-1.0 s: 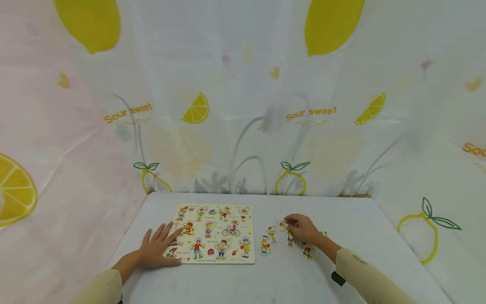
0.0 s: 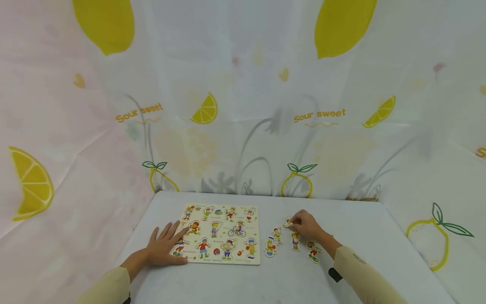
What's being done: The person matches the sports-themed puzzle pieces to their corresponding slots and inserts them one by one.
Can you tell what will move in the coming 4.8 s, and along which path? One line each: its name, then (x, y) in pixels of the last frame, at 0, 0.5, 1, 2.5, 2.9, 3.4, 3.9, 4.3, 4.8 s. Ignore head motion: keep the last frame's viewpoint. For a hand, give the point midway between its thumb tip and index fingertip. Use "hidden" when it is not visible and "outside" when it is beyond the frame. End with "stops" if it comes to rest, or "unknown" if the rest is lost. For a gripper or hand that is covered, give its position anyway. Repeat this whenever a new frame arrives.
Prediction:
small ball-player puzzle piece: (289, 224) (279, 217) (260, 212) (249, 213) stops
right hand: (287, 226) (276, 220) (257, 213) (244, 215) (250, 201) (276, 199) (282, 202) (284, 208) (283, 215)

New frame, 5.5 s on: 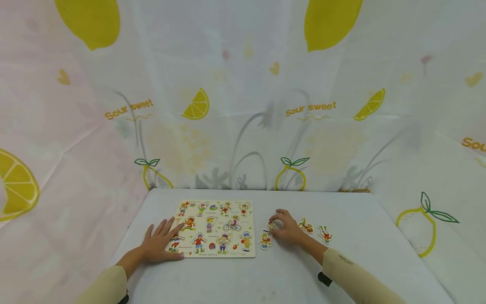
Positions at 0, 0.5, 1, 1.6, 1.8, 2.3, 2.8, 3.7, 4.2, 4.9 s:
green-shirted athlete puzzle piece: (272, 227) (272, 226) (272, 221) (245, 198) (228, 198) (204, 208) stops
right hand: (266, 228) (267, 229) (268, 221) (239, 198) (221, 198) (199, 208) (194, 211) (213, 202) (251, 209) (290, 214)

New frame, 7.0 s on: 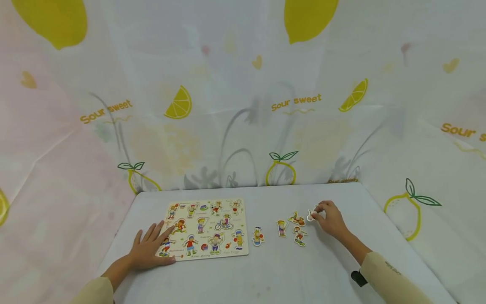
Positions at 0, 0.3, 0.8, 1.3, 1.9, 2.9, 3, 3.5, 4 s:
red-shirted skater puzzle piece: (313, 215) (317, 224) (315, 223) (320, 214) (287, 207) (215, 214) (208, 221) (193, 244) (192, 246)
right hand: (311, 216) (317, 228) (313, 227) (315, 213) (282, 205) (209, 215) (201, 221) (186, 245) (184, 246)

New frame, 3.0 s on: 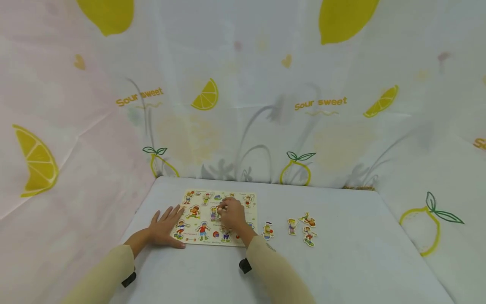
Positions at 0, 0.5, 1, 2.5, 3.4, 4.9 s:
red-shirted skater puzzle piece: (221, 210) (204, 230) stops
right hand: (214, 210) (198, 231) (196, 231) (196, 227) (263, 197) (315, 210)

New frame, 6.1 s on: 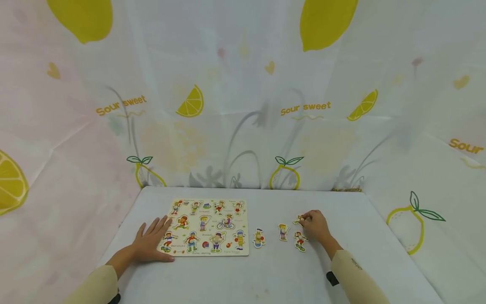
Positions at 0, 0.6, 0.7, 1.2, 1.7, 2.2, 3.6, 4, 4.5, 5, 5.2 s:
orange runner puzzle piece: (301, 220) (296, 217) (294, 216) (284, 210) (268, 206) (241, 201) (181, 222) stops
right hand: (298, 222) (293, 218) (292, 217) (282, 211) (265, 206) (235, 202) (177, 224) (176, 225) (175, 217) (197, 204) (211, 202)

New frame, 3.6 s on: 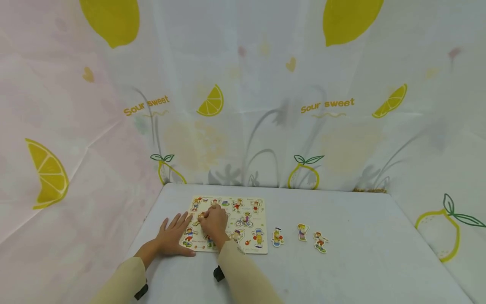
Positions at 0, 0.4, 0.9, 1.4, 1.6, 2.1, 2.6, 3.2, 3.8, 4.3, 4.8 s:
right hand: (197, 221) (196, 221) (195, 214) (216, 201) (230, 199) (250, 203) (265, 219) (273, 234) (272, 239) stops

